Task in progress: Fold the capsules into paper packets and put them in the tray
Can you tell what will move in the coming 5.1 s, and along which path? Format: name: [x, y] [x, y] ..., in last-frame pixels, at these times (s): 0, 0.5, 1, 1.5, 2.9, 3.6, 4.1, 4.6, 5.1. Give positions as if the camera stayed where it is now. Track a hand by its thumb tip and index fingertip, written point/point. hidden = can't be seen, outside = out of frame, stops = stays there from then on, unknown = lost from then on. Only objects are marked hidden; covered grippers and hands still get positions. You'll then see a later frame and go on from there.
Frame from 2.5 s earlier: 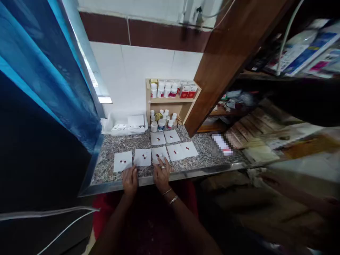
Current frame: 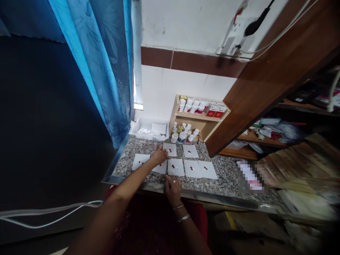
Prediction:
white paper square with capsules: [170, 149] [159, 149] stops
left hand: [169, 158]/[168, 155] [157, 154]/[155, 153] [156, 151]/[156, 152] [159, 151]/[159, 152] [158, 150]/[157, 150] [156, 152]/[155, 149] [157, 150]/[158, 151] [163, 152]/[165, 151] [158, 151]/[160, 151]
right hand: [168, 181]/[165, 176] [170, 157]/[169, 156] [167, 152]/[162, 152] [165, 153]/[164, 155] [163, 149]/[165, 151] [160, 152]/[160, 151] [159, 152]/[160, 150] [161, 153]/[160, 152] [162, 151]/[163, 153]

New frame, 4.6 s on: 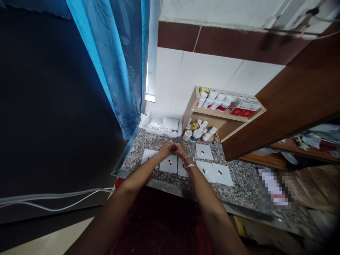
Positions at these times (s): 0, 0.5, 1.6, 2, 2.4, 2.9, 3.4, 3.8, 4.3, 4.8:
white paper square with capsules: [173, 145] [171, 145] [174, 145] [173, 144] [174, 145] [175, 146] [177, 144] [179, 153] [173, 169] [170, 181]
left hand: [173, 150]/[176, 149] [168, 148]/[170, 148] [174, 151]/[176, 152] [174, 149]/[174, 150] [176, 150]/[175, 147] [172, 149]/[169, 145] [175, 146]/[172, 147] [177, 157]/[178, 157] [171, 169]/[173, 164] [168, 177]/[170, 175]
right hand: [171, 150]/[171, 149] [172, 148]/[174, 150] [179, 148]/[179, 148] unknown

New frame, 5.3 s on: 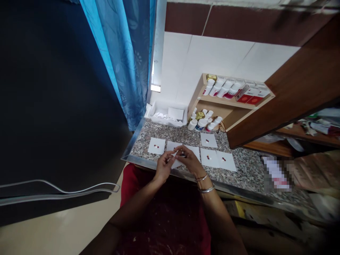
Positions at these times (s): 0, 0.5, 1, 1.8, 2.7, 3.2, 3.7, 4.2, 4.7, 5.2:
white paper square with capsules: [176, 161] [178, 159] [178, 160] [182, 154] stops
left hand: [176, 157]/[174, 153] [176, 154]/[174, 148] [178, 155]/[175, 146] [180, 154]/[180, 151] [177, 154]/[178, 153] [182, 156]/[180, 153] [179, 152]/[181, 153] [178, 152]/[179, 154] [177, 152]/[177, 152] [178, 154]/[179, 155]
right hand: [175, 156]/[174, 151] [181, 162]/[178, 158] [178, 164]/[175, 162] [182, 154]/[179, 153] [184, 154]/[182, 155] [183, 152]/[180, 150] [183, 152]/[181, 148] [182, 152]/[179, 148] stops

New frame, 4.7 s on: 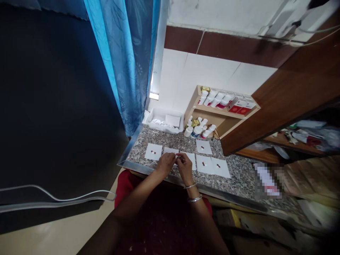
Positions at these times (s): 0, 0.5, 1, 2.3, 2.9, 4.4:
white paper square with capsules: [176, 157] [177, 159] [175, 160] [173, 160] [173, 161] [155, 122]
left hand: [174, 158]/[174, 159] [175, 161]/[176, 161] [176, 161]/[177, 161] [172, 162]/[174, 153] [173, 161]/[172, 162] [155, 124]/[155, 122]
right hand: [178, 159]/[176, 155] [178, 159]/[176, 157] [178, 160]/[176, 157] [175, 161]/[174, 162] [174, 162]/[174, 159] [191, 154]/[190, 153]

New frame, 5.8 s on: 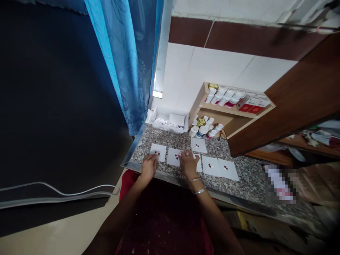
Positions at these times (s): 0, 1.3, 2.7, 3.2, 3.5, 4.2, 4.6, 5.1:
white paper square with capsules: [158, 152] [160, 159] [158, 158] [156, 158] [155, 159] [160, 159] [159, 157] [162, 160]
left hand: [157, 159]/[159, 156] [159, 172]/[161, 167] [154, 161]/[155, 158] [151, 162]/[151, 161] [149, 164]/[150, 164] [157, 162]/[160, 160] [158, 164]/[162, 164] [160, 167]/[162, 166]
right hand: [180, 155]/[180, 153] [169, 168]/[164, 165] [162, 158]/[160, 156] [156, 160]/[156, 160] [155, 161]/[157, 159] [159, 164]/[158, 155] [161, 164]/[159, 162] [167, 163]/[167, 161]

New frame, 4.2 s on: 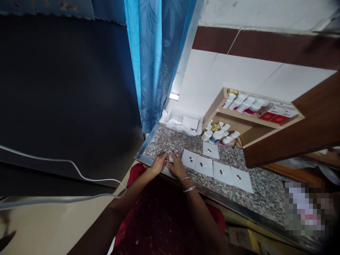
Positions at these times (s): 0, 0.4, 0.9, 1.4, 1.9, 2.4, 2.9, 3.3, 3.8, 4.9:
white paper square with capsules: [170, 157] [169, 155] [172, 158] [172, 160] [172, 159] [171, 159] [167, 154] [167, 153] [166, 151] [185, 159]
left hand: [167, 160]/[171, 158] [168, 161]/[172, 162] [170, 164]/[171, 164] [170, 167]/[173, 165] [170, 167]/[173, 165] [171, 166]/[171, 161] [167, 163]/[167, 159] [169, 160]/[166, 160] [167, 158]/[165, 157] [182, 160]/[183, 161]
right hand: [169, 162]/[168, 153] [170, 162]/[169, 160] [177, 162]/[176, 161] [178, 165]/[178, 166] [176, 161]/[177, 160] [174, 157]/[173, 159] [173, 162]/[174, 161] [171, 155]/[171, 156] [169, 155]/[169, 156] [186, 161]/[184, 161]

